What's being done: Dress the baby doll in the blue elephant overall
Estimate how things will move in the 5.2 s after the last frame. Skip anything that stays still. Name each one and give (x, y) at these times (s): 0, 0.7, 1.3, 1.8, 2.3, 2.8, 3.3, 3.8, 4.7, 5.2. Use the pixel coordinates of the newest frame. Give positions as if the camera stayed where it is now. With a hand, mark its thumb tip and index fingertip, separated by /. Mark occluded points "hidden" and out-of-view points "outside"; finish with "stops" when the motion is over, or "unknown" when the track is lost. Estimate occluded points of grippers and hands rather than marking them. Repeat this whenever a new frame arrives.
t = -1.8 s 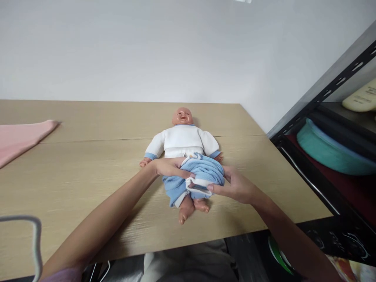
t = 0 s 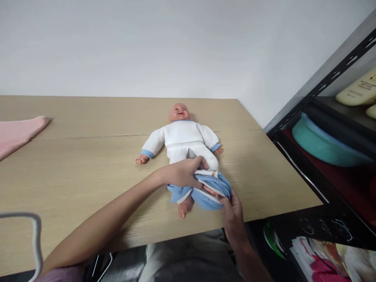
blue elephant overall: (203, 190) (196, 178) (191, 173) (189, 165) (188, 160) stops
left hand: (204, 189)/(207, 169) (192, 189)/(193, 170) (173, 183)/(176, 173) (176, 154)/(176, 150) (169, 147)/(167, 149) (172, 146)/(168, 146) (170, 146)/(169, 148) (167, 142)/(168, 146) (169, 146)/(170, 147) (163, 145)/(168, 143)
right hand: (218, 194)/(217, 182) (213, 185)/(209, 175) (202, 155)/(203, 153) (200, 151)/(201, 148) (204, 143)/(205, 146) (201, 146)/(205, 146) (201, 142)/(204, 146) (205, 142)/(204, 140) unknown

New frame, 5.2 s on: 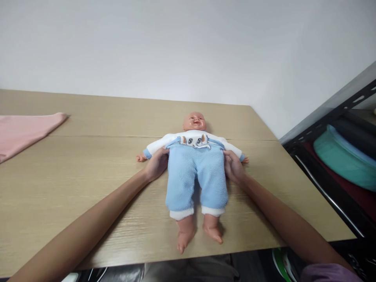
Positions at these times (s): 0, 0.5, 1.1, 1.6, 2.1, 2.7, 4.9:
left hand: (172, 150)/(177, 148) (173, 146)/(172, 152) (173, 143)/(172, 147) (171, 145)/(171, 148) (171, 151)/(171, 153) (169, 159)/(168, 158) (180, 132)/(179, 137)

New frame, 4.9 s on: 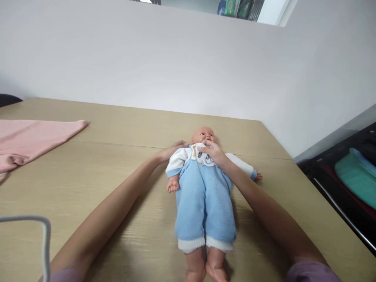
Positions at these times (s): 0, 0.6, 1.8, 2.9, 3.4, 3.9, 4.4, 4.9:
left hand: (191, 145)/(189, 149) (179, 166)/(187, 154) (230, 160)/(228, 159) (226, 156)/(218, 157) (220, 150)/(217, 149) (211, 152)/(216, 148) (220, 153)/(220, 150) (231, 172)/(224, 170)

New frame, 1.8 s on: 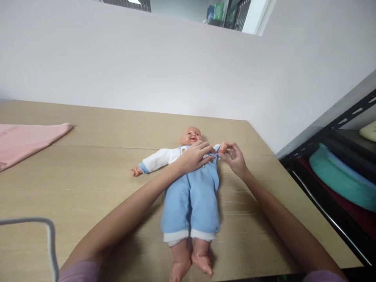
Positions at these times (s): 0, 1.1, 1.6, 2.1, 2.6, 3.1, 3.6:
left hand: (215, 158)/(214, 157) (211, 155)/(205, 155) (206, 149)/(204, 149) (199, 151)/(203, 147) (207, 152)/(207, 149) (216, 169)/(211, 167) (213, 161)/(214, 155)

